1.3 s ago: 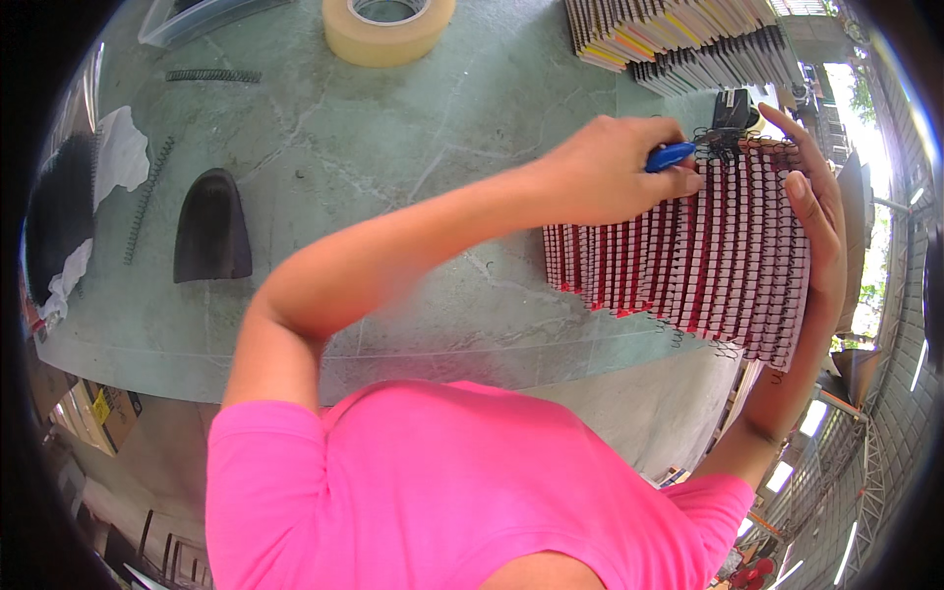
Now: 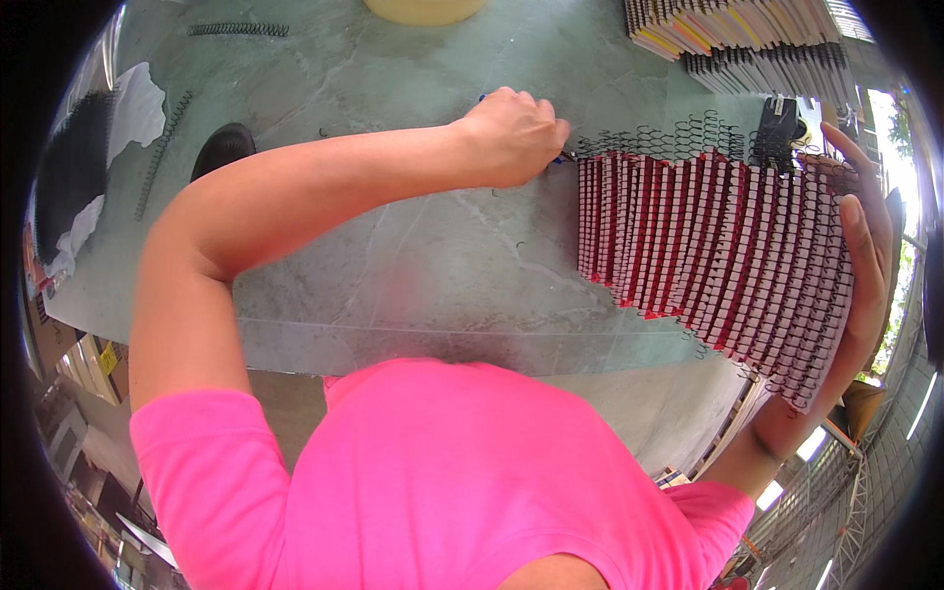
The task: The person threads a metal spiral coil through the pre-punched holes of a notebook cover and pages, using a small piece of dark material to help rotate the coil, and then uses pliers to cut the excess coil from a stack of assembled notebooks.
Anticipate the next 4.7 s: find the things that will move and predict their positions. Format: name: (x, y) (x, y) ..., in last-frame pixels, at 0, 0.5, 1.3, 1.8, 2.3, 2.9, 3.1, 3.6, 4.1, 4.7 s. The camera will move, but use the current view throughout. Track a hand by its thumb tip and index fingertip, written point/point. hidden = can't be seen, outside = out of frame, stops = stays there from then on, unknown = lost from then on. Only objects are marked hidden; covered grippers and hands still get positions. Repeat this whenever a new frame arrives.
blue-handled cutting pliers: (561, 156) (553, 149) (522, 137) outside outside (528, 265) (547, 157) (567, 152) (569, 148) (581, 143)
short black coil offcut: (586, 147) (585, 147) (554, 153) (531, 201) (531, 201) hidden hidden hidden hidden hidden
short black coil offcut: hidden hidden hidden hidden hidden hidden hidden (597, 146) (593, 148) (557, 168)
left hand: (527, 152)/(529, 137) (512, 147)/(522, 130) (479, 124)/(494, 108) outside outside (495, 253)/(512, 237) (521, 164)/(535, 142) (531, 156)/(546, 128) (524, 144)/(542, 128) (534, 138)/(552, 124)
right hand: (851, 211)/(843, 136) (855, 191)/(834, 133) (843, 212)/(821, 151) (833, 199)/(815, 139) (838, 199)/(819, 142) (844, 190)/(826, 138) (843, 189)/(826, 139) (853, 187)/(833, 134) (857, 186)/(839, 135) (856, 193)/(830, 138)

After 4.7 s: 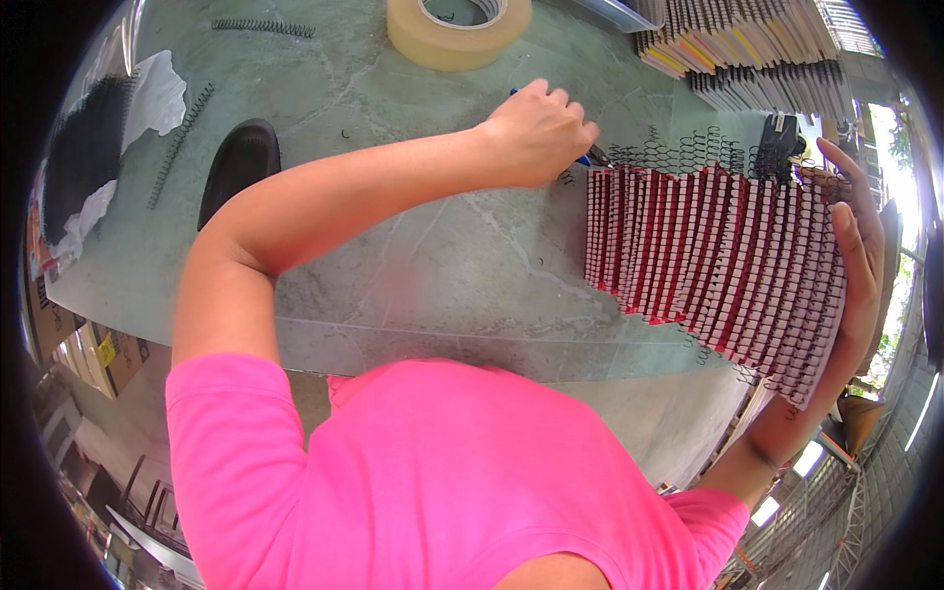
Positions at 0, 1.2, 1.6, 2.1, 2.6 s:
blue-handled cutting pliers: (588, 155) (583, 154) (591, 162) (600, 168) (609, 168)
short black coil offcut: (566, 177) (497, 219) stops
left hand: (543, 149)/(560, 136) (538, 156)/(563, 132) (542, 166)/(566, 145) (551, 170)/(572, 150) (564, 171)/(593, 147)
right hand: (847, 197)/(824, 148) (691, 134)/(669, 109) (645, 137)/(620, 128) (644, 129)/(601, 142) (650, 127)/(600, 146)

